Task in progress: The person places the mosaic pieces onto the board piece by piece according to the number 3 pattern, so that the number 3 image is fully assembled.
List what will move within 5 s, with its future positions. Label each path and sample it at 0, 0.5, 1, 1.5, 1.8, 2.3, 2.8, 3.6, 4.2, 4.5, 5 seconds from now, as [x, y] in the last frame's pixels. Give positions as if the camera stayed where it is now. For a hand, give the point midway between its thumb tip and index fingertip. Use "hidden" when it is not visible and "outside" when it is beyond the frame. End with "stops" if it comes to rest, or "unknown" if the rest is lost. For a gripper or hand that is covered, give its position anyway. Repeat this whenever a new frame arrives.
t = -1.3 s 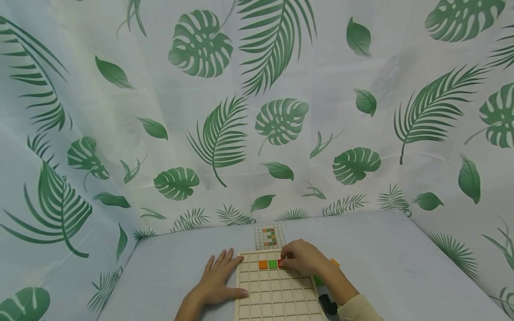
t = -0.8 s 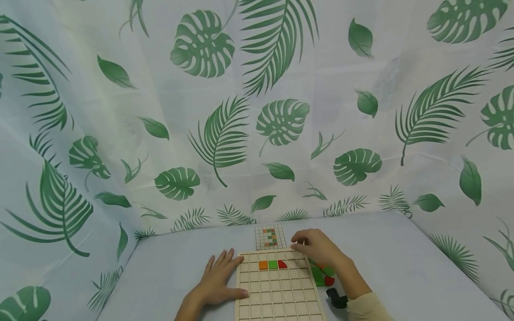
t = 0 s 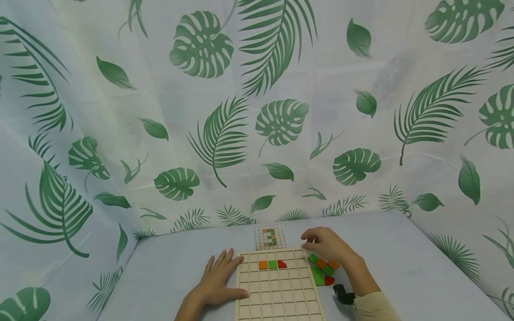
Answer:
green square tile: [313, 259] [313, 259] [313, 259] [312, 258] [311, 256] [301, 248] [290, 255] [285, 263] [284, 268] stops
right hand: [310, 243] [316, 250] [320, 256] [321, 258] [321, 254] [307, 247] [298, 252] [290, 260] [289, 265] stops

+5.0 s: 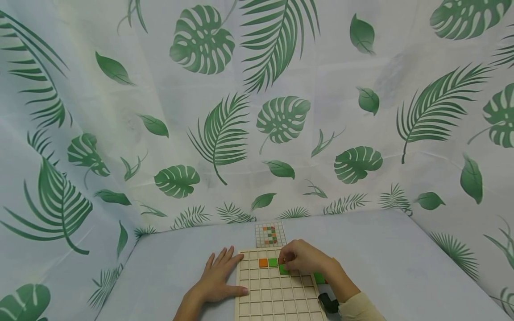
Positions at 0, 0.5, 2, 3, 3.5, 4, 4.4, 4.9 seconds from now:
right hand: [290, 266] [292, 268] [292, 258] [307, 249] [317, 250] [327, 260] stops

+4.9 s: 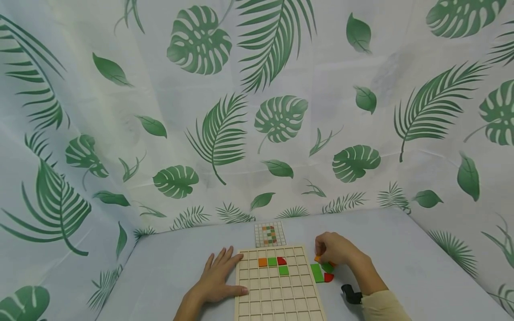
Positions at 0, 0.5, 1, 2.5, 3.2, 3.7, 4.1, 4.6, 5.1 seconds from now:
orange square tile: [318, 259] [317, 257] [308, 247] [289, 262] [285, 273] [284, 276] [285, 280] stops
right hand: [328, 257] [326, 256] [315, 248] [296, 261] [293, 270] [292, 274] [293, 278] [293, 280] [292, 274]

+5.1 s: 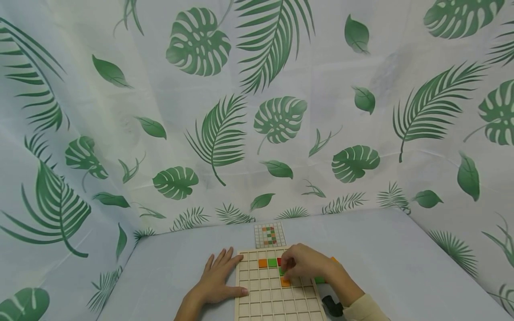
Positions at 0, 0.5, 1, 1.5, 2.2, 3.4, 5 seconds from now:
green square tile: hidden hidden [328, 269] [328, 269] [327, 269] [319, 260] [300, 254]
right hand: [292, 275] [296, 266] [304, 259] [314, 257] [331, 263] [327, 258] [306, 254]

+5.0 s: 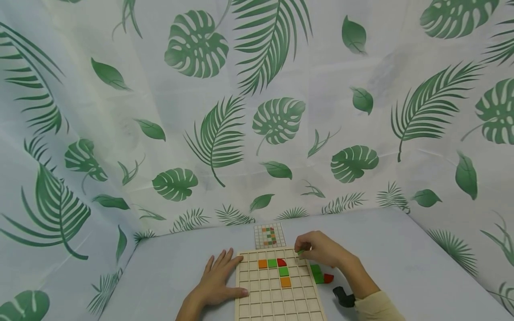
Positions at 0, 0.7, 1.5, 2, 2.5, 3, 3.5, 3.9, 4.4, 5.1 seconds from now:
green square tile: [300, 254] [282, 265] [274, 277] [275, 282] stops
right hand: [306, 254] [288, 261] [281, 274] [282, 281] [282, 282] [283, 283] [281, 278] [281, 273] [282, 274] [295, 261]

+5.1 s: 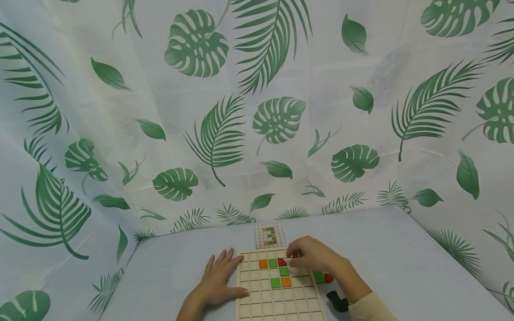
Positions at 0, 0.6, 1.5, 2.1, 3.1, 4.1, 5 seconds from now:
green square tile: hidden [317, 269] [315, 267] [311, 260] [293, 268] [287, 287] [288, 293]
right hand: [295, 261] [305, 259] [323, 267] [318, 256] [299, 264] [294, 284] [294, 291]

